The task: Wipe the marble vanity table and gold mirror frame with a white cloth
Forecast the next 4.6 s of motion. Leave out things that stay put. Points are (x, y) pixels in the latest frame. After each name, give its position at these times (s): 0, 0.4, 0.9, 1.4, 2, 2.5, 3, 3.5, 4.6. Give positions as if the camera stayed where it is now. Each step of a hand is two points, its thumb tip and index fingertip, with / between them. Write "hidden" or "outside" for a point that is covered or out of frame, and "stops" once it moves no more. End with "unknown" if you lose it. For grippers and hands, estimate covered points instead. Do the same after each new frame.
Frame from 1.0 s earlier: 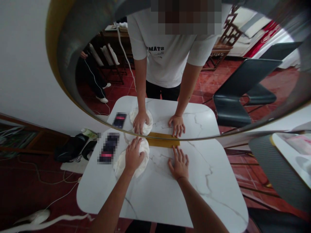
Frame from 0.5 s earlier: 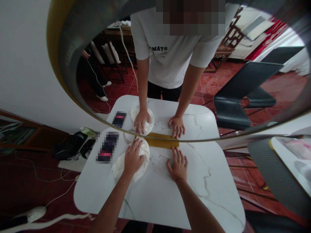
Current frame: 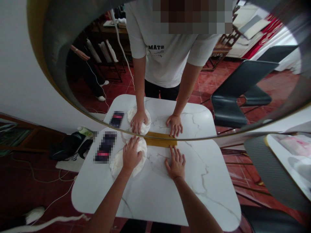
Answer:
white cloth: (129, 158) (137, 163) (147, 162) (130, 159) (130, 158) (132, 161) (132, 160) (141, 163) (129, 156)
left hand: (138, 151)/(140, 138) (146, 160)/(149, 145) (156, 160)/(161, 145) (139, 154)/(142, 140) (139, 150)/(142, 138) (141, 154)/(144, 141) (141, 153)/(144, 140) (150, 159)/(154, 144) (138, 148)/(138, 136)

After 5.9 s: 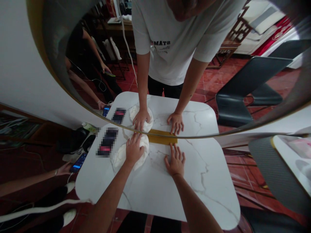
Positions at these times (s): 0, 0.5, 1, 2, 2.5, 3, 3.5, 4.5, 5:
white cloth: (132, 153) (132, 161) (132, 156) (140, 158) (148, 159) (128, 157) (129, 151) (130, 157) (130, 153)
left hand: (141, 146)/(142, 133) (141, 155)/(143, 141) (142, 150)/(144, 136) (148, 154)/(152, 140) (157, 156)/(161, 141) (138, 150)/(139, 137) (138, 143)/(137, 131) (140, 150)/(141, 137) (140, 145)/(140, 133)

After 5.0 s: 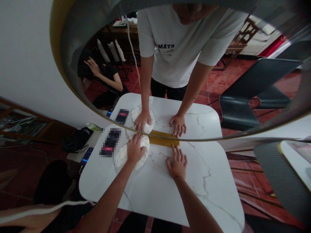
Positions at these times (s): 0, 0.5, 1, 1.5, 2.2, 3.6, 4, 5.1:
white cloth: (133, 154) (135, 161) (134, 155) (141, 160) (145, 160) (133, 159) (133, 158) (143, 159)
left hand: (142, 146)/(143, 134) (144, 155)/(146, 142) (143, 148)/(144, 136) (150, 156)/(153, 142) (153, 157)/(157, 143) (141, 153)/(143, 140) (142, 152)/(143, 139) (152, 156)/(155, 142)

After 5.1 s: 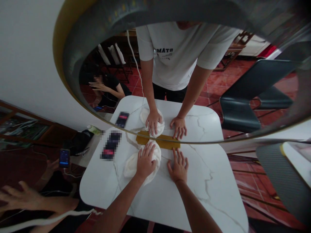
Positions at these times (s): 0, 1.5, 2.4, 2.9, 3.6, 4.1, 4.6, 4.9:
white cloth: (143, 162) (134, 158) (135, 161) (135, 158) (136, 161) (140, 162) (138, 169) (135, 179)
left hand: (153, 160)/(156, 145) (143, 150)/(144, 138) (143, 155)/(145, 141) (143, 151)/(144, 139) (145, 157)/(147, 143) (150, 158)/(152, 144) (147, 166)/(150, 151) (145, 175)/(148, 159)

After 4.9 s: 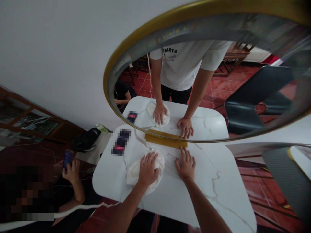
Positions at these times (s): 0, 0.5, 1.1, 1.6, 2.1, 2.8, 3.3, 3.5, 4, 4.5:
white cloth: (146, 172) (148, 188) (162, 194) (167, 193) (165, 165) (170, 199) (160, 169) (158, 159) (155, 184) (148, 187)
left hand: (155, 169)/(158, 155) (151, 181)/(150, 165) (150, 202)/(152, 181) (158, 197)/(163, 181) unknown
right hand: (179, 159)/(182, 148) (178, 164)/(182, 153) (165, 214)/(163, 190) (170, 212)/(167, 190) (165, 177)/(164, 164) (171, 223)/(167, 193) (160, 186)/(159, 165) (158, 172)/(157, 155) (155, 204)/(154, 179) (151, 205)/(147, 185)

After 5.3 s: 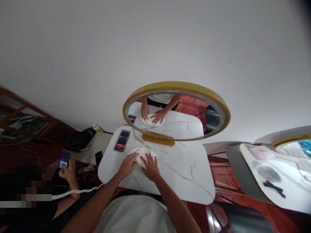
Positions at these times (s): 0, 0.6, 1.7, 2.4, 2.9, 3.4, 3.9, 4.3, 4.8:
white cloth: (140, 160) (134, 173) (118, 169) (156, 175) (196, 185) (206, 177) (201, 149) (201, 149) (204, 174)
left hand: (135, 162)/(139, 154) (125, 178)/(131, 167) (111, 172)/(115, 161) (145, 180)/(149, 167) (187, 188)/(192, 177) (198, 183)/(200, 170) (195, 155)/(197, 146) (195, 154)/(197, 145) (197, 182)/(199, 168)
right hand: (142, 168)/(142, 157) (135, 187)/(134, 171) (120, 181)/(117, 165) (161, 191)/(157, 173) (203, 199)/(197, 182) (212, 189)/(207, 172) (206, 158)/(204, 146) (206, 156)/(204, 145) (210, 186)/(207, 171)

